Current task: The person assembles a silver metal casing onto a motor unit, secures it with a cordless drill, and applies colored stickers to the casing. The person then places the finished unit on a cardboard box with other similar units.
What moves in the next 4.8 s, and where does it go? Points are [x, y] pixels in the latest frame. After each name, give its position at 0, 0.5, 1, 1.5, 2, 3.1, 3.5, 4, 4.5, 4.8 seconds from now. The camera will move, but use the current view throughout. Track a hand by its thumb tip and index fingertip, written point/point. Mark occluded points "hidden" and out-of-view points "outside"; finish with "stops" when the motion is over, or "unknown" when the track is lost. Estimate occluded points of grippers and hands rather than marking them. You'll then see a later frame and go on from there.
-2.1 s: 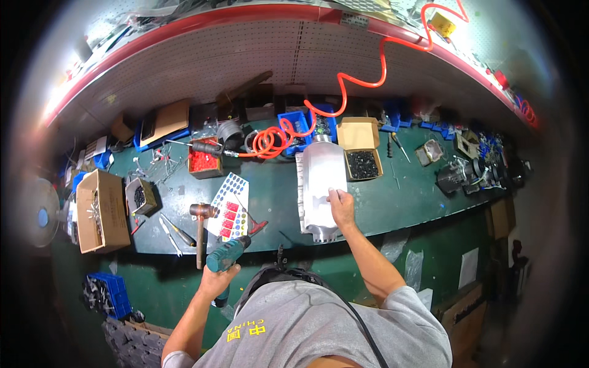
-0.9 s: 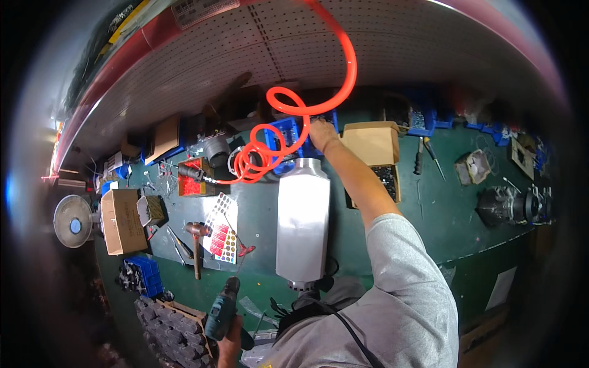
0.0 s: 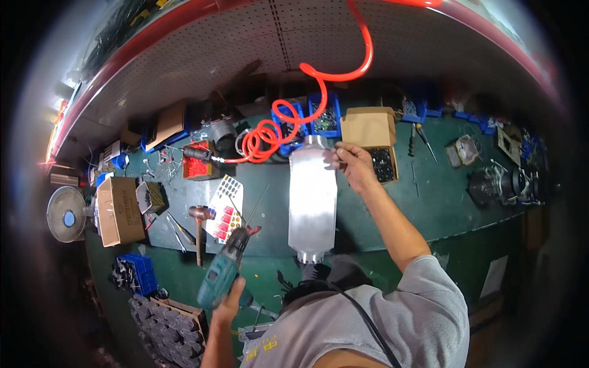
teal cordless drill: [221, 276] [249, 257] [267, 242] [279, 218] [277, 145] [318, 137] [309, 126] [272, 231] [271, 256] [272, 247]
small screw: [335, 150] [352, 195] [361, 178] [362, 173] [336, 157] hidden hidden hidden hidden hidden
left hand: [239, 281]/[233, 269] [271, 273]/[268, 256] [290, 256]/[287, 244] [300, 235]/[299, 231] [296, 173]/[289, 169] [316, 153]/[315, 141] [319, 154]/[313, 149] [294, 246]/[285, 232] [292, 264]/[284, 252] [294, 255]/[286, 243]
right hand: [340, 149]/[337, 145] [360, 200]/[356, 192] [368, 177]/[362, 173] [369, 171]/[362, 171] [341, 157]/[336, 156] [297, 189]/[295, 194] [301, 191]/[298, 194] [322, 122]/[320, 121] [319, 116]/[314, 111] [320, 107]/[317, 106]

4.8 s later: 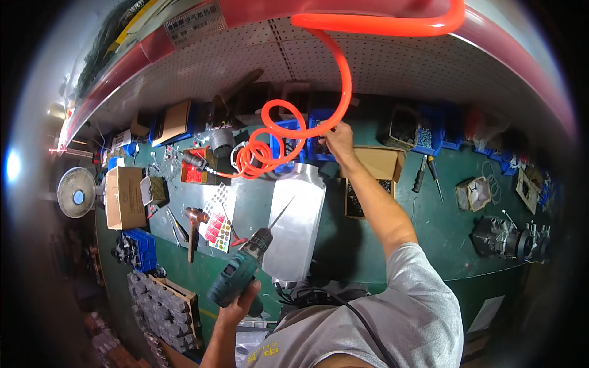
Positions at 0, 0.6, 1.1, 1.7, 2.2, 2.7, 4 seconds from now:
teal cordless drill: [238, 274] [235, 284] [226, 313] [240, 323] [276, 311] [285, 303] [256, 304]
small screw: hidden [322, 195] [316, 267] [302, 273] hidden hidden hidden
left hand: [257, 286]/[253, 272] [255, 297]/[253, 282] [242, 327]/[240, 311] [242, 332]/[243, 324] [260, 317]/[260, 305] [269, 314]/[269, 303] [272, 312]/[269, 298]
right hand: [321, 127]/[319, 125] [331, 198]/[330, 188] [325, 270]/[324, 261] [306, 276]/[305, 270] [302, 275]/[305, 264] [303, 273]/[305, 264] [317, 127]/[318, 125]

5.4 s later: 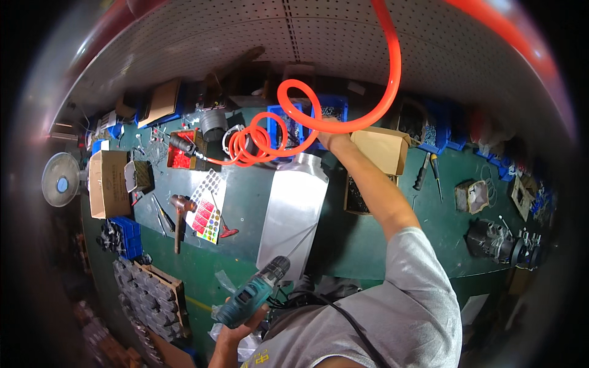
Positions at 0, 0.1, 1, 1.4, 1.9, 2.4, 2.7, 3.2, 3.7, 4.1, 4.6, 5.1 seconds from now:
teal cordless drill: [248, 299] [244, 296] [228, 279] [207, 275] [196, 265] [182, 211] [181, 185] [240, 155] [245, 152] [234, 156] [208, 225] [242, 244]
small screw: hidden hidden [321, 199] [298, 186] [293, 196] [285, 165] hidden hidden hidden hidden hidden hidden
left hand: [266, 307]/[262, 303] [263, 304]/[260, 296] [253, 289]/[249, 273] [237, 283]/[236, 270] [229, 275]/[228, 264] [211, 222]/[212, 211] [206, 200]/[210, 187] [236, 177]/[245, 156] [243, 172]/[240, 160] [244, 177]/[242, 166] [216, 228]/[212, 220] [241, 250]/[236, 233]
right hand: [323, 129]/[320, 125] [324, 133]/[325, 131] [328, 193]/[321, 191] [306, 181]/[298, 181] [298, 195]/[294, 194] [295, 162]/[286, 161] [296, 162]/[290, 163] [296, 152]/[291, 148] [306, 144]/[302, 149] [359, 181]/[349, 186] [355, 244]/[349, 247] [360, 232]/[356, 235]

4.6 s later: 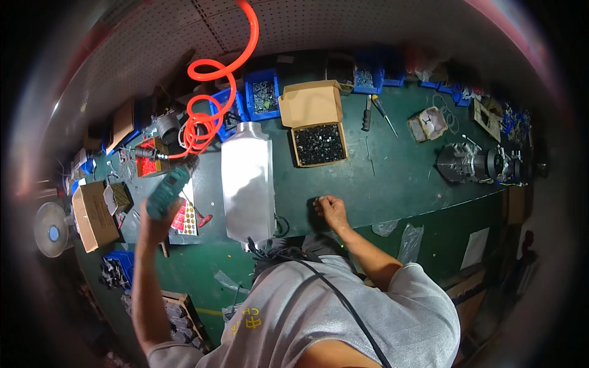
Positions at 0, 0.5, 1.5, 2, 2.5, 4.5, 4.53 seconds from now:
teal cordless drill: [168, 191] [216, 221] [224, 218] stops
sheet of red labels: [180, 216] [180, 216] [179, 194] [208, 245] [234, 255] [197, 190] [197, 190]
left hand: [181, 202]/[176, 197] [219, 232]/[210, 217] [184, 204]/[178, 205] [200, 246]/[195, 238] [224, 267]/[223, 256] [208, 191]/[228, 193] [211, 191]/[227, 191]
right hand: [321, 198]/[316, 203] [322, 184]/[319, 189] [321, 230]/[320, 229] [189, 250]/[180, 235] [220, 259]/[219, 248] [248, 195]/[251, 189] [252, 194]/[254, 188]

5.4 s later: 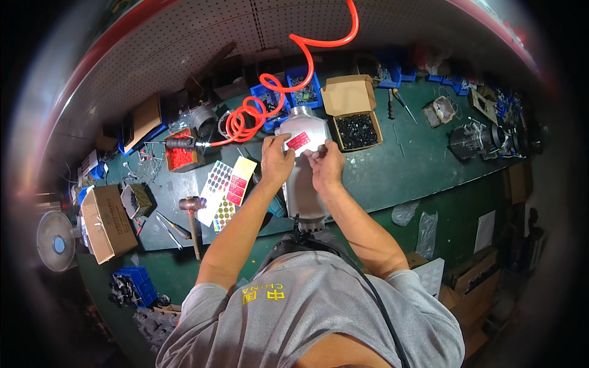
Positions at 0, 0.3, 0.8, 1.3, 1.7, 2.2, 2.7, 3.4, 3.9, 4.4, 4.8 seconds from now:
red rectangular sticker: [297, 142] [298, 142] [297, 136] [306, 151] [309, 146] [305, 131] [305, 129] [304, 129] [305, 128] [303, 128] [308, 128]
left hand: [290, 149]/[289, 136] [291, 147]/[290, 139] [294, 143]/[292, 143] [294, 147]/[292, 145] [297, 148]/[295, 153] [295, 136]/[290, 140] [296, 134]/[291, 139] [296, 134]/[291, 140] [296, 134]/[291, 140] [295, 134]/[289, 139] [311, 151]/[304, 123]
right hand: [327, 141]/[323, 147] [328, 138]/[322, 142] [322, 140]/[320, 146] [313, 153]/[314, 154] [317, 145]/[318, 142] [316, 129]/[324, 117] [316, 127]/[328, 114] [315, 126]/[327, 114] [315, 126]/[326, 115] [317, 124]/[327, 115] [347, 162]/[350, 160]

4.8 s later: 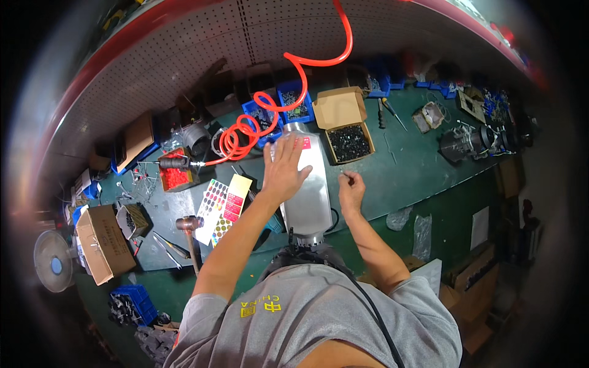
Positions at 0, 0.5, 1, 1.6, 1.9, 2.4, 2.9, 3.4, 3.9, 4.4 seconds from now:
silver metal cased unit: [304, 183] [304, 183] [304, 183] [296, 184] [298, 183] [298, 184] [291, 185] stops
red rectangular sticker: [302, 144] [301, 144] [301, 144] [299, 144] [293, 141] [279, 140] hidden hidden hidden hidden
sheet of round gold stickers: [221, 230] [221, 230] [221, 230] [221, 230] [221, 230] [221, 230] [221, 230] [231, 226] [202, 227] [289, 253]
left hand: [306, 166]/[297, 139] [270, 188]/[263, 174] [280, 267]/[269, 260] [313, 236]/[292, 233] [321, 237]/[298, 234] [312, 237]/[310, 229] [269, 239]/[273, 240] [224, 240]/[219, 241] [186, 245]/[183, 244] [277, 248]/[273, 240]
right hand: [341, 174]/[344, 171] [342, 211]/[341, 210] [348, 219]/[345, 217] [347, 172]/[343, 171] [302, 120]/[298, 119] [280, 111]/[285, 116] [260, 121]/[275, 123] [320, 151]/[316, 147] [299, 197]/[294, 191] [288, 230]/[284, 212]

